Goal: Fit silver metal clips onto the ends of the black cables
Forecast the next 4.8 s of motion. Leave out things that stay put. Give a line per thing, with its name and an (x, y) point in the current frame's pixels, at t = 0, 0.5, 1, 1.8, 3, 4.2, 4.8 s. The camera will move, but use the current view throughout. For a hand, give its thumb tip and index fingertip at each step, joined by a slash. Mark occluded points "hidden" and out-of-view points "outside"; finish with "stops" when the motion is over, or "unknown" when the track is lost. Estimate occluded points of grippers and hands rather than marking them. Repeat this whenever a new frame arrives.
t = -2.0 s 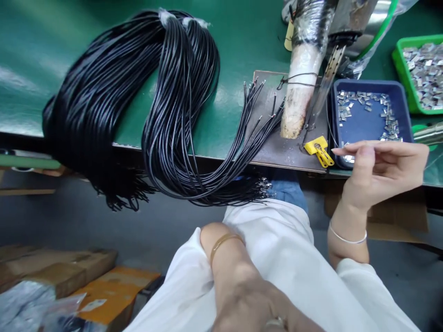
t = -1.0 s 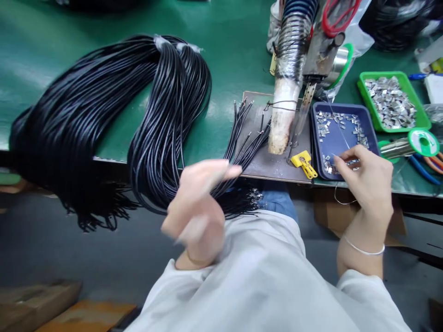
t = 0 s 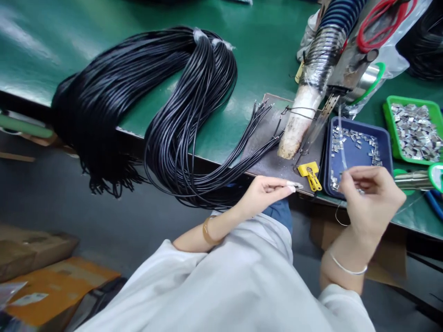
thin solder wire: (337, 214) (346, 224) (345, 223) (351, 219) stops
single black cable: (276, 187) (277, 181) (278, 181) (277, 175) (276, 169) (277, 169) (275, 177)
silver metal clip: (345, 173) (295, 178) (297, 179) (296, 175) (294, 169) (293, 170) (294, 174)
left hand: (297, 191)/(297, 190) (297, 187)/(292, 187) (298, 181)/(293, 188) (299, 179)/(294, 181) (293, 172)/(293, 172) (292, 173)/(292, 172) (292, 179)/(286, 177)
right hand: (342, 173)/(347, 178) (298, 182)/(296, 181) (301, 184)/(299, 182) (301, 188)/(302, 190) (298, 184)/(300, 185) stops

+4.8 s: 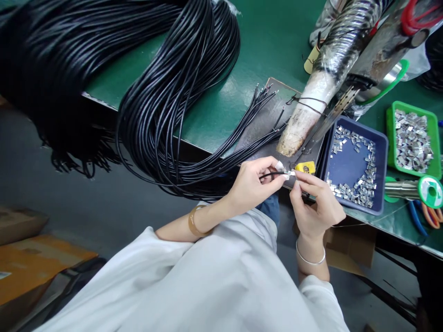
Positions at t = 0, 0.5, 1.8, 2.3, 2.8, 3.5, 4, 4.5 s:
thin solder wire: (345, 226) (345, 226) (339, 197) (341, 228) (363, 224) (337, 226) (342, 225) hidden
single black cable: (271, 174) (269, 172) (269, 178) (273, 185) (272, 176) (273, 168) (271, 169) (266, 188)
silver metal clip: (291, 173) (290, 172) (293, 179) (287, 184) (295, 177) (293, 169) (292, 171) (283, 190)
left hand: (288, 178)/(283, 175) (289, 176)/(290, 179) (285, 182)/(284, 187) (284, 184)/(287, 188) (292, 182)/(288, 182) (291, 170)/(291, 172) (289, 175)/(289, 176) (277, 191)/(281, 190)
right hand: (294, 183)/(295, 186) (293, 184)/(293, 188) (329, 195)/(330, 190) (291, 185)/(293, 187) (313, 189)/(320, 186) (293, 180)/(296, 181) (292, 184)/(296, 188) unknown

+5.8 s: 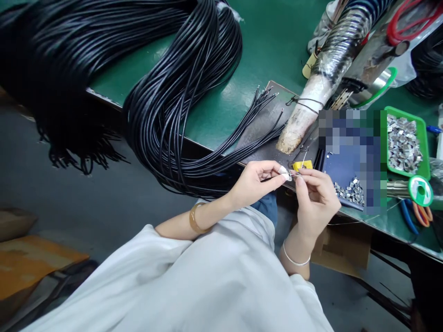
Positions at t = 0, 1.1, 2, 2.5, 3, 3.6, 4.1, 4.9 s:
single black cable: (272, 174) (272, 169) (273, 164) (272, 164) (273, 165) (273, 165) (272, 168) (269, 169)
left hand: (294, 182)/(287, 181) (292, 176)/(289, 176) (292, 167)/(291, 169) (291, 168)/(290, 169) (291, 171)/(289, 169) (289, 170)/(290, 167) (289, 173)/(289, 172) (288, 170)/(287, 172)

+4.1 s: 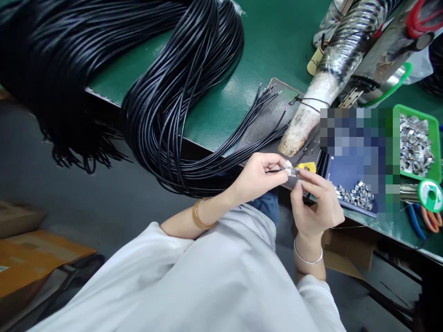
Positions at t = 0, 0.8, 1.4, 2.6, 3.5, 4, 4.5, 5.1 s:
thin solder wire: (342, 228) (344, 228) (340, 226) (347, 229) (368, 225) (339, 228) stops
single black cable: (274, 171) (271, 172) (274, 170) (274, 182) (269, 170) (272, 170) stops
silver metal clip: (294, 172) (292, 171) (294, 170) (291, 184) (293, 172) (294, 170) stops
left hand: (292, 176)/(291, 175) (290, 173)/(289, 175) (292, 173)/(291, 174) (291, 183)/(291, 186) (292, 171)/(285, 175) (294, 173)/(289, 173) stops
right hand: (296, 182)/(298, 184) (293, 182)/(294, 183) (294, 178)/(296, 177) (296, 184)/(296, 182) (324, 189)/(334, 187) (294, 179)/(296, 180) stops

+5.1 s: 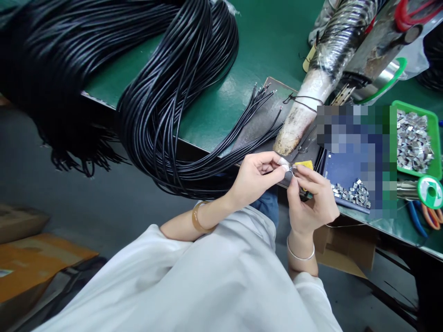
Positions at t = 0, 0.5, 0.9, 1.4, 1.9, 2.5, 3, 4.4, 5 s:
thin solder wire: (338, 227) (337, 228) (335, 227) (335, 225) (335, 226) (323, 185) (327, 222) (325, 220) (323, 218)
bunch of black cable ends: (251, 121) (251, 121) (251, 121) (251, 121) (251, 121) (251, 121) (221, 96) (249, 121) (249, 121)
single black cable: hidden hidden hidden hidden hidden hidden hidden (215, 99) (275, 190)
left hand: (291, 170)/(287, 170) (288, 173)/(286, 172) (284, 174)/(286, 169) (282, 173)/(286, 169) (282, 173)/(285, 170) (262, 155)/(261, 140) (218, 134)/(217, 126) (220, 112)/(227, 107) (290, 201)/(288, 197)
right hand: (292, 179)/(294, 180) (291, 180)/(293, 182) (292, 176)/(294, 176) (292, 176)/(295, 179) (291, 177)/(294, 178) (334, 180)/(343, 185) (390, 231)/(427, 221) (346, 178)/(348, 180) (353, 172)/(357, 176)

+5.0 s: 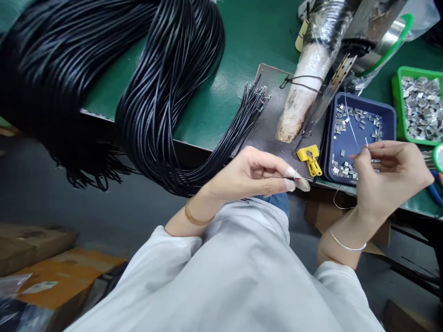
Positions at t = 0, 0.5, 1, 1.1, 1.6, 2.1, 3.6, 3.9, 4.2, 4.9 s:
thin solder wire: (336, 201) (356, 205) (353, 207) (352, 207) (349, 208) (348, 207) (354, 204) (352, 206) (349, 205) (351, 203)
single black cable: (284, 178) (280, 170) (280, 170) (280, 170) (276, 171) (287, 168) (274, 163) (275, 161) stops
silver metal clip: (354, 157) (298, 165) (297, 165) (297, 165) (297, 168) (293, 165) (295, 161) (293, 158) (295, 155) (296, 154)
left hand: (301, 187)/(297, 183) (302, 176)/(292, 175) (294, 172)/(294, 171) (294, 172)/(296, 171) (293, 172)/(295, 173) (287, 171)/(290, 169) (296, 165)/(292, 166) (293, 162)/(292, 163) (292, 158)/(294, 158) (292, 158)/(293, 161)
right hand: (362, 150)/(367, 154) (302, 171)/(301, 171) (300, 171)/(299, 168) (299, 171)/(299, 168) (299, 170)/(299, 167) (299, 170)/(293, 166) (303, 174)/(304, 173) (297, 173)/(297, 174) (298, 168)/(302, 169) (300, 167)/(304, 168)

